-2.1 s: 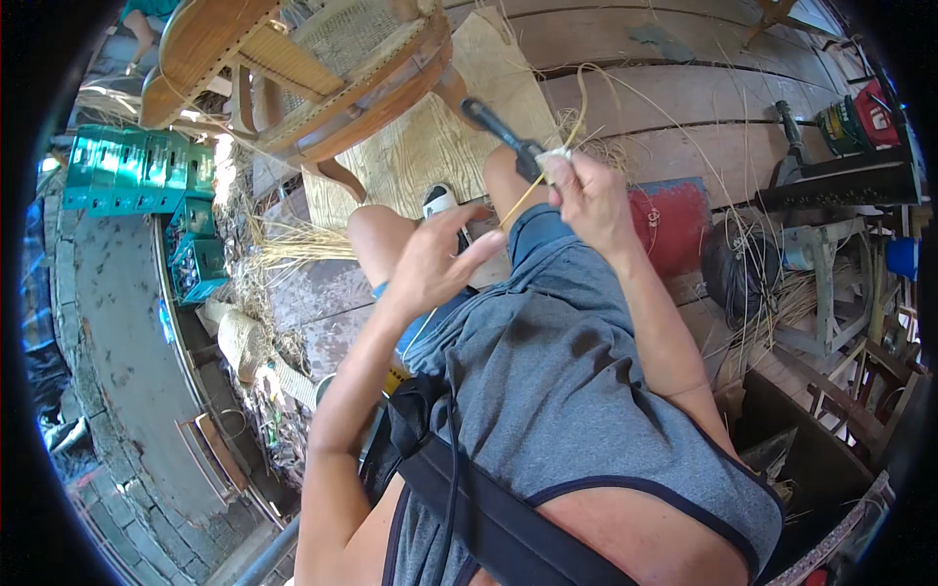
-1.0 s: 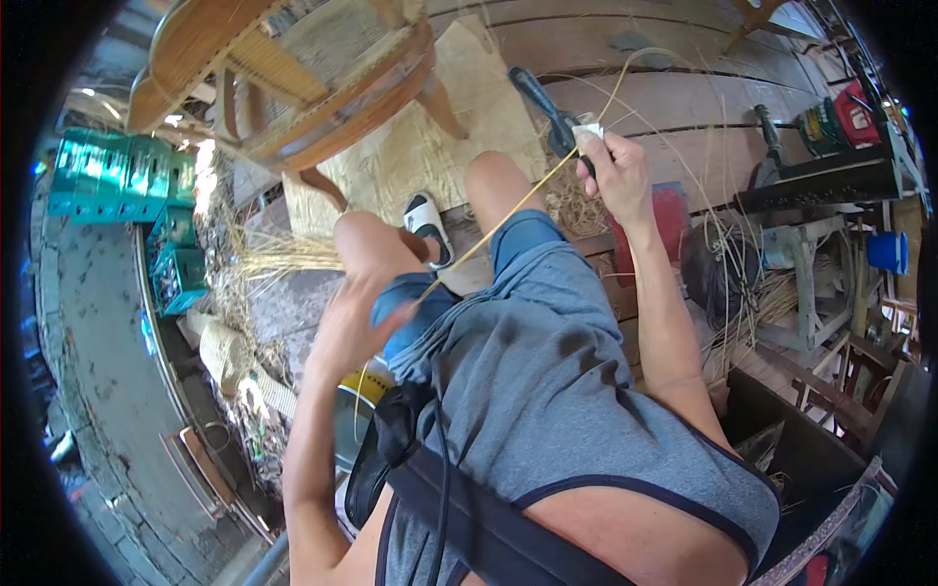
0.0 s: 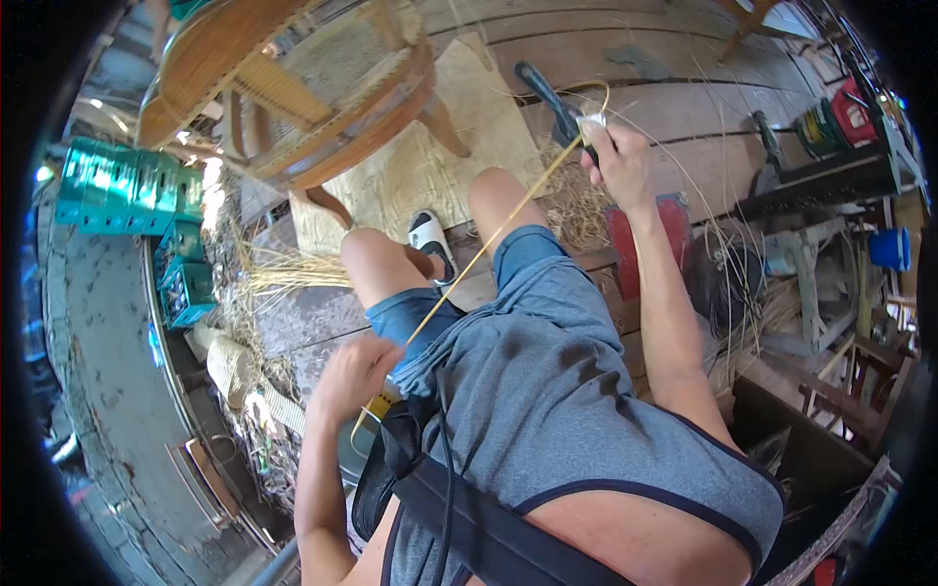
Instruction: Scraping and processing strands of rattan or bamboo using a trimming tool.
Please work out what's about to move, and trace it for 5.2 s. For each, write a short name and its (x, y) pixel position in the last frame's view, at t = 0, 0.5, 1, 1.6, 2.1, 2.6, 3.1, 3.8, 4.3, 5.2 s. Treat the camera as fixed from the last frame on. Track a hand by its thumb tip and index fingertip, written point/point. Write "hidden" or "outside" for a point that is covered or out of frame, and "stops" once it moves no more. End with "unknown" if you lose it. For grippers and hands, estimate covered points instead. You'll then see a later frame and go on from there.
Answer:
black metal spokeshave trimming tool: (566, 125) (521, 188) (591, 98) (544, 160) (518, 172) (629, 49) (472, 140) (623, 12) (488, 21) (525, 75)
thin rattan strand: (484, 249) (546, 182) (531, 227) (575, 152) (541, 165) (528, 238) (516, 275) (496, 190) (420, 378) (372, 509)
left hand: (406, 347)/(398, 345) (531, 228)/(531, 237) (436, 371)/(441, 371) (546, 190)/(538, 221) (529, 212)/(520, 227) (406, 410)/(401, 420) (513, 205)/(510, 206) (415, 328)/(422, 321) unknown
right hand: (587, 128)/(576, 140) (545, 192)/(539, 196) (620, 99)/(609, 111) (566, 165)/(572, 181) (547, 158)/(543, 166) (663, 48)/(658, 66) (499, 129)/(484, 132) outside/(608, 9) (500, 16)/(502, 29) (520, 62)/(524, 74)

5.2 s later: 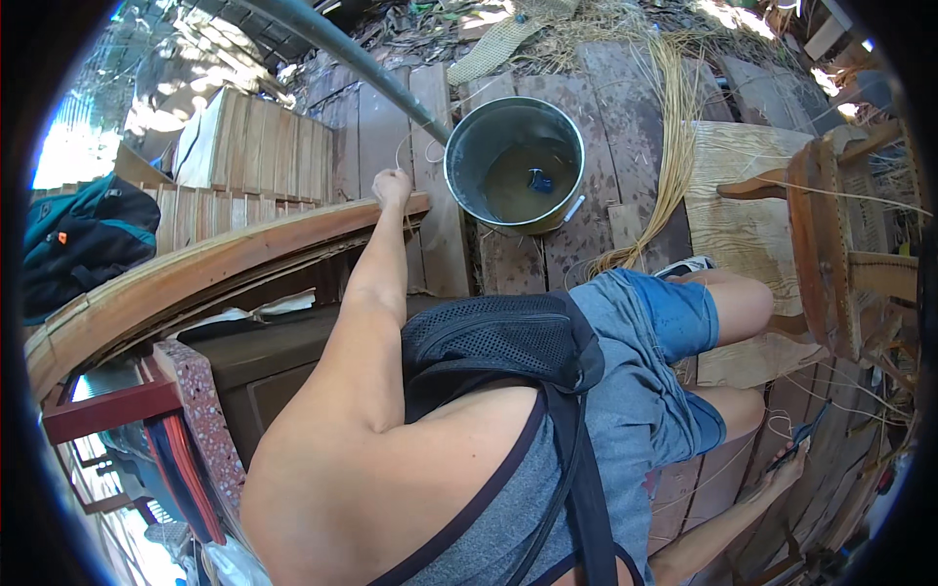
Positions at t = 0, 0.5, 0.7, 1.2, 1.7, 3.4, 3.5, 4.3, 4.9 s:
black metal spokeshave trimming tool: (799, 437) (798, 432) (771, 412) (696, 478) (691, 399) (730, 235) (733, 247) (768, 476) outside
thin rattan strand: hidden hidden hidden hidden hidden (712, 220) (714, 229) (727, 421) (743, 529)
tied bundle of rattan strands: (677, 146) (677, 146) (677, 146) (677, 146) (677, 146) (705, 159) (702, 161) (699, 184) (818, 278)
left hand: (402, 173)/(398, 176) (494, 206)/(484, 218) (722, 294)/(725, 291) (780, 366)/(784, 362) (683, 217)/(670, 220) (680, 213)/(679, 196) (679, 215)/(680, 200) (692, 272)/(704, 260) (778, 490)/(773, 488)
right hand: (808, 438)/(799, 435) (805, 434)/(802, 427) (780, 429)/(770, 414) (705, 489)/(696, 474) (699, 409)/(687, 396) (742, 237)/(726, 231) (747, 254)/(731, 248) unknown

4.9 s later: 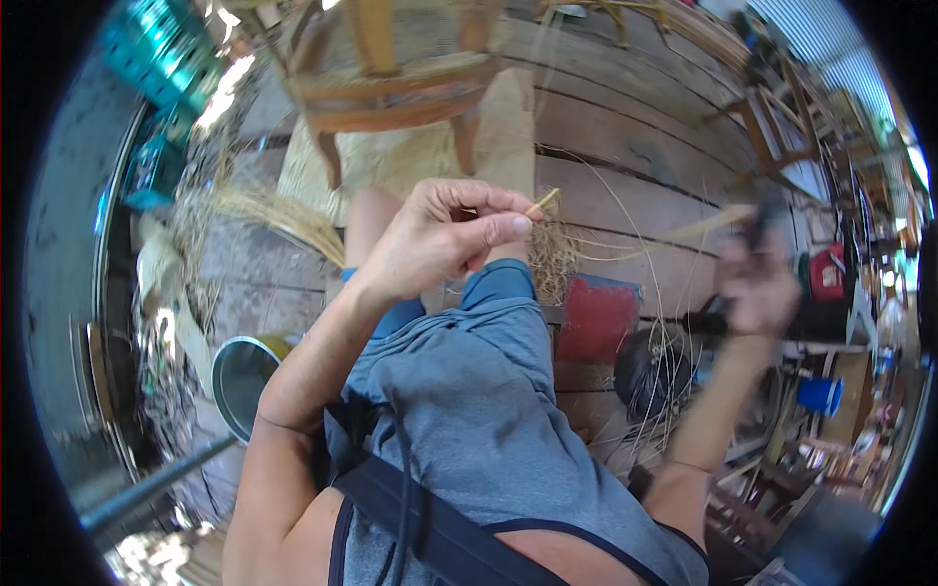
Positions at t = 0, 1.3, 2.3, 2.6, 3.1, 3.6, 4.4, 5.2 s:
black metal spokeshave trimming tool: (759, 223) (750, 141) (680, 158) (617, 154) (645, 232) (530, 245) (517, 237) (496, 245)
thin rattan strand: (616, 252) (560, 178) (640, 318) (577, 159) (557, 161) (543, 233) (524, 250) (529, 249)
left hand: (527, 227)/(535, 227) (395, 230)/(387, 239) (344, 178)/(346, 163) (607, 205)/(606, 207) (544, 179)/(557, 169) (523, 245)/(512, 241) (499, 267)/(498, 276) (488, 274)/(480, 282)
right hand: (780, 239)/(759, 221) (760, 141)/(744, 132) (699, 161)/(673, 150) (628, 158)/(610, 153) (651, 232)/(639, 235) (556, 250)/(557, 253) (533, 249)/(518, 267) (520, 252)/(507, 269)

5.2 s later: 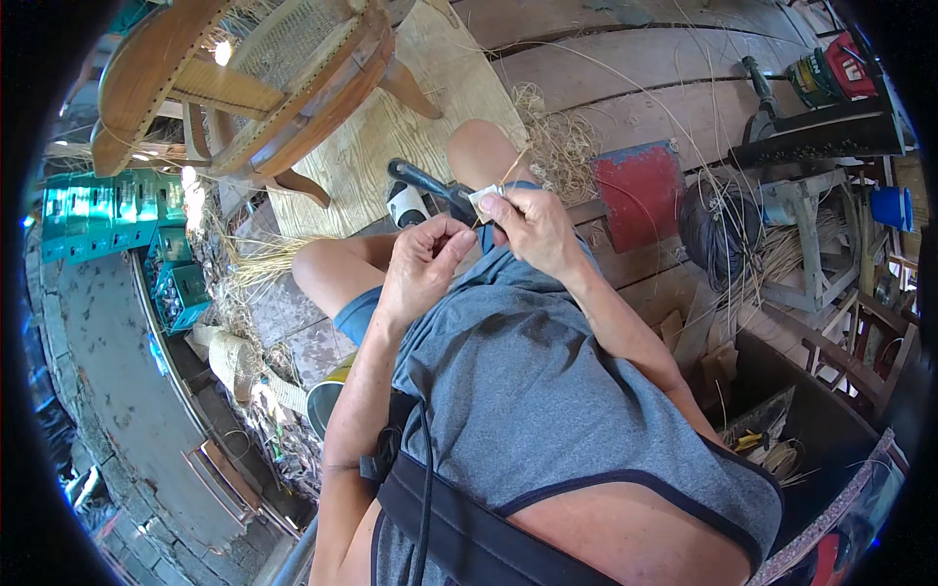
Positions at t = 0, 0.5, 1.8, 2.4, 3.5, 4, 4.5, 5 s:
black metal spokeshave trimming tool: (462, 204) (554, 61) (458, 141) (533, 52) (475, 135) (530, 63) (475, 122) (505, 53)
thin rattan strand: (498, 188) (460, 202) (499, 128) (448, 188) (501, 130) (476, 189) (515, 102) (483, 157)
left hand: (469, 238)/(467, 249) (344, 351)/(344, 348) (462, 179)/(460, 192) (352, 327)/(351, 327) (482, 166)/(485, 189) (405, 309)/(401, 312) (475, 178)/(469, 204) (417, 295)/(415, 304)
right hand: (488, 199)/(490, 219) (583, 65)/(563, 71) (492, 145)/(480, 141) (560, 58)/(538, 68) (499, 135)/(494, 145) (556, 66)/(535, 74) (511, 120)/(502, 120) (542, 46)/(523, 56)

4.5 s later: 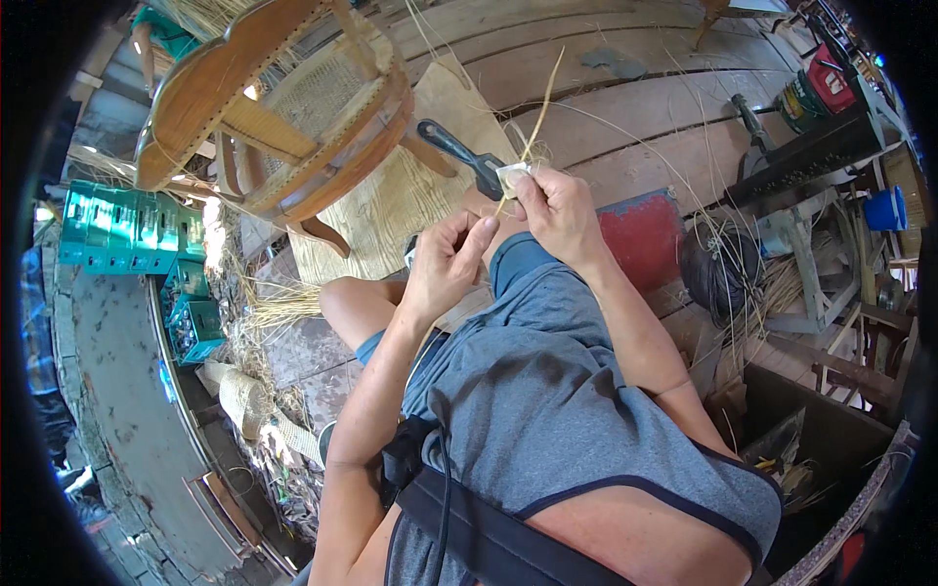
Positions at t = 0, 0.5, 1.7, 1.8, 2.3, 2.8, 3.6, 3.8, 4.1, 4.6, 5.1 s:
black metal spokeshave trimming tool: (490, 174) (514, 114) (617, 42) (652, 48) (635, 122) (605, 133) (566, 95) (569, 90) (533, 114) (563, 169) (535, 223)
thin rattan strand: (523, 157) (497, 204) (398, 94) (264, 225) (283, 161) (344, 314) (457, 491) (436, 467) hidden hidden hidden
left hand: (490, 222)/(485, 246) (438, 322)/(435, 331) (185, 229)/(194, 220) (146, 267)/(149, 260) (179, 287)/(179, 288) (200, 461)/(206, 468) (496, 491)/(500, 488) (459, 474)/(468, 474) (363, 357)/(375, 342) (424, 164)/(423, 156) (406, 336)/(414, 342)
right hand: (520, 172)/(512, 173) (545, 107)/(529, 116) (618, 37)/(612, 46) (653, 43)/(653, 57) (641, 114)/(640, 126) (608, 119)/(610, 130) (533, 79)/(539, 90) (534, 76)/(540, 88) (540, 112)/(536, 120) (575, 162)/(562, 170) (545, 206)/(536, 235)

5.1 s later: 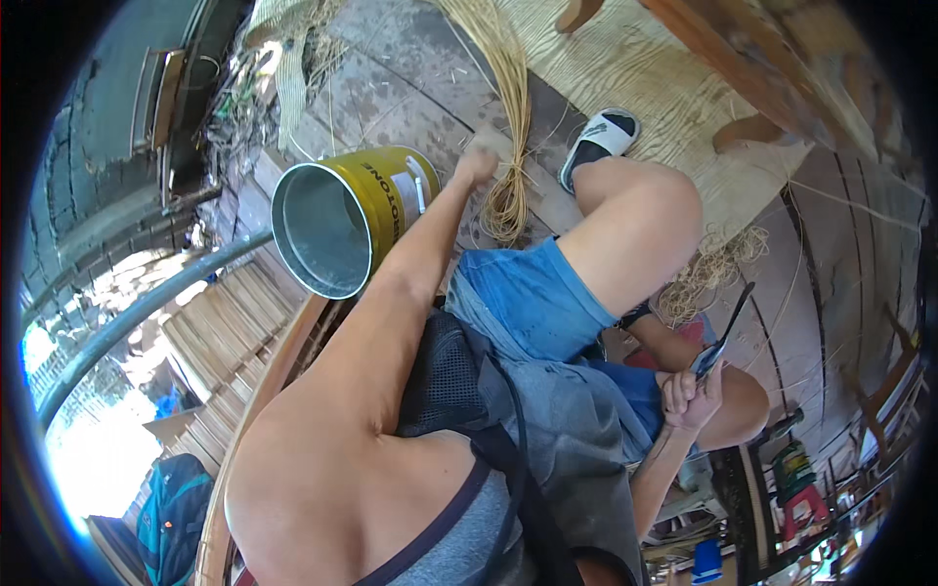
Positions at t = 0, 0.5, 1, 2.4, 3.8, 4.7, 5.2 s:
black metal spokeshave trimming tool: (708, 356) (694, 312) (485, 136) hidden (774, 459) (830, 444) (844, 420)
thin rattan strand: hidden hidden (468, 164) (730, 307) (724, 443) (750, 410) (740, 395)
tied bundle of rattan strands: (511, 88) (512, 87) (445, 45) (477, 64) (524, 157) stops
left hand: (494, 152)/(490, 159) (513, 185)/(514, 171) (484, 173)/(495, 146) (504, 157)/(499, 150) (700, 438)/(696, 420) (678, 401)/(678, 384) (670, 403)/(665, 410)
right hand: (724, 360)/(697, 370) (727, 307)/(690, 283) (505, 122)/(493, 138) unknown

